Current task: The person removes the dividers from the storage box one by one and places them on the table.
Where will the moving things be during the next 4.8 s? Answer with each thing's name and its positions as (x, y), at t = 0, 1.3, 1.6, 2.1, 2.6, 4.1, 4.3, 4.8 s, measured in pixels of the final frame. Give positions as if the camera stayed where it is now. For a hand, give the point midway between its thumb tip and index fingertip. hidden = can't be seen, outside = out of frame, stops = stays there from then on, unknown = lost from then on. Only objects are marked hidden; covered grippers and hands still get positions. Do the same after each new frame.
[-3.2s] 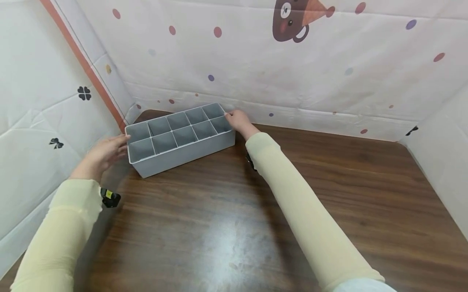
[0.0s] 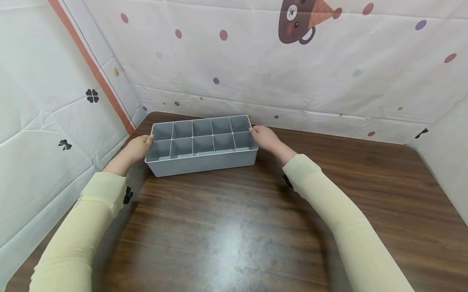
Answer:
gray compartment storage box: (201, 145) (215, 144) (218, 143) (225, 144) (234, 143) (252, 142) (254, 143) (259, 143)
left hand: (149, 135) (166, 129) (170, 128) (178, 127) (187, 125) unknown
right hand: (254, 133) (267, 135) (271, 135) (278, 134) (287, 134) (307, 135) (309, 136) unknown

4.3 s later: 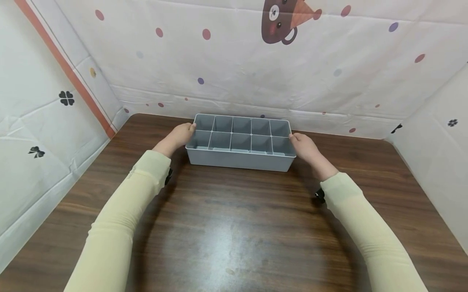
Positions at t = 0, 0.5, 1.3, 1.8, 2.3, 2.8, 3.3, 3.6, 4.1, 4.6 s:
gray compartment storage box: (241, 143) (246, 142) (252, 142) (256, 141) stops
gray square divider: (271, 145) (271, 145) (271, 145) (271, 145) (271, 145) (271, 145) (271, 145) (271, 145) (271, 145) (290, 147)

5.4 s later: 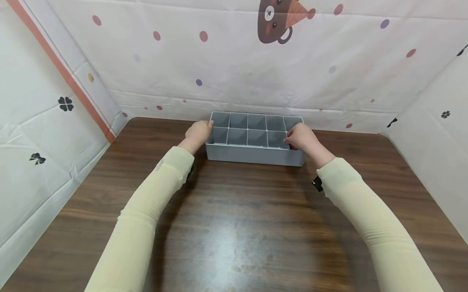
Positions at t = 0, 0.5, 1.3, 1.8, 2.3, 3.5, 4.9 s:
right hand: (289, 143) (290, 142) (291, 137) (292, 134) (292, 132) (295, 128) (295, 123)

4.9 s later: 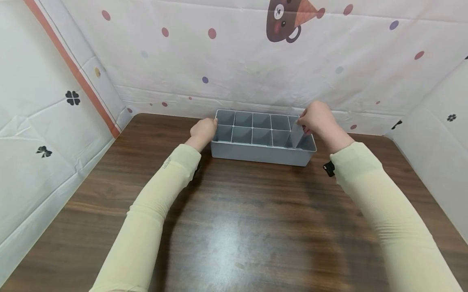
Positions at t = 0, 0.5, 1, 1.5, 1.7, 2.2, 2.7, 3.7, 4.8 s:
gray square divider: (297, 134) (298, 130) (290, 123) (265, 139) (248, 159) (225, 177) (219, 178) stops
right hand: (301, 123) (305, 118) (298, 113) (269, 126) (249, 144) (223, 164) (217, 167) (218, 163) (226, 157)

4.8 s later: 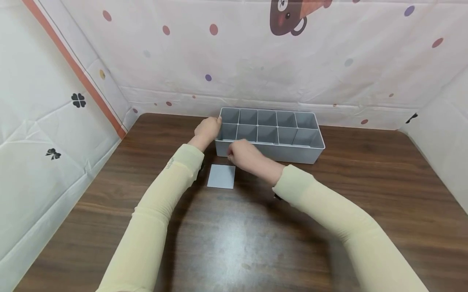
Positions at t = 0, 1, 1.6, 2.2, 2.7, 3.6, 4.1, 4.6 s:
right hand: (230, 156) (282, 131) (279, 133) stops

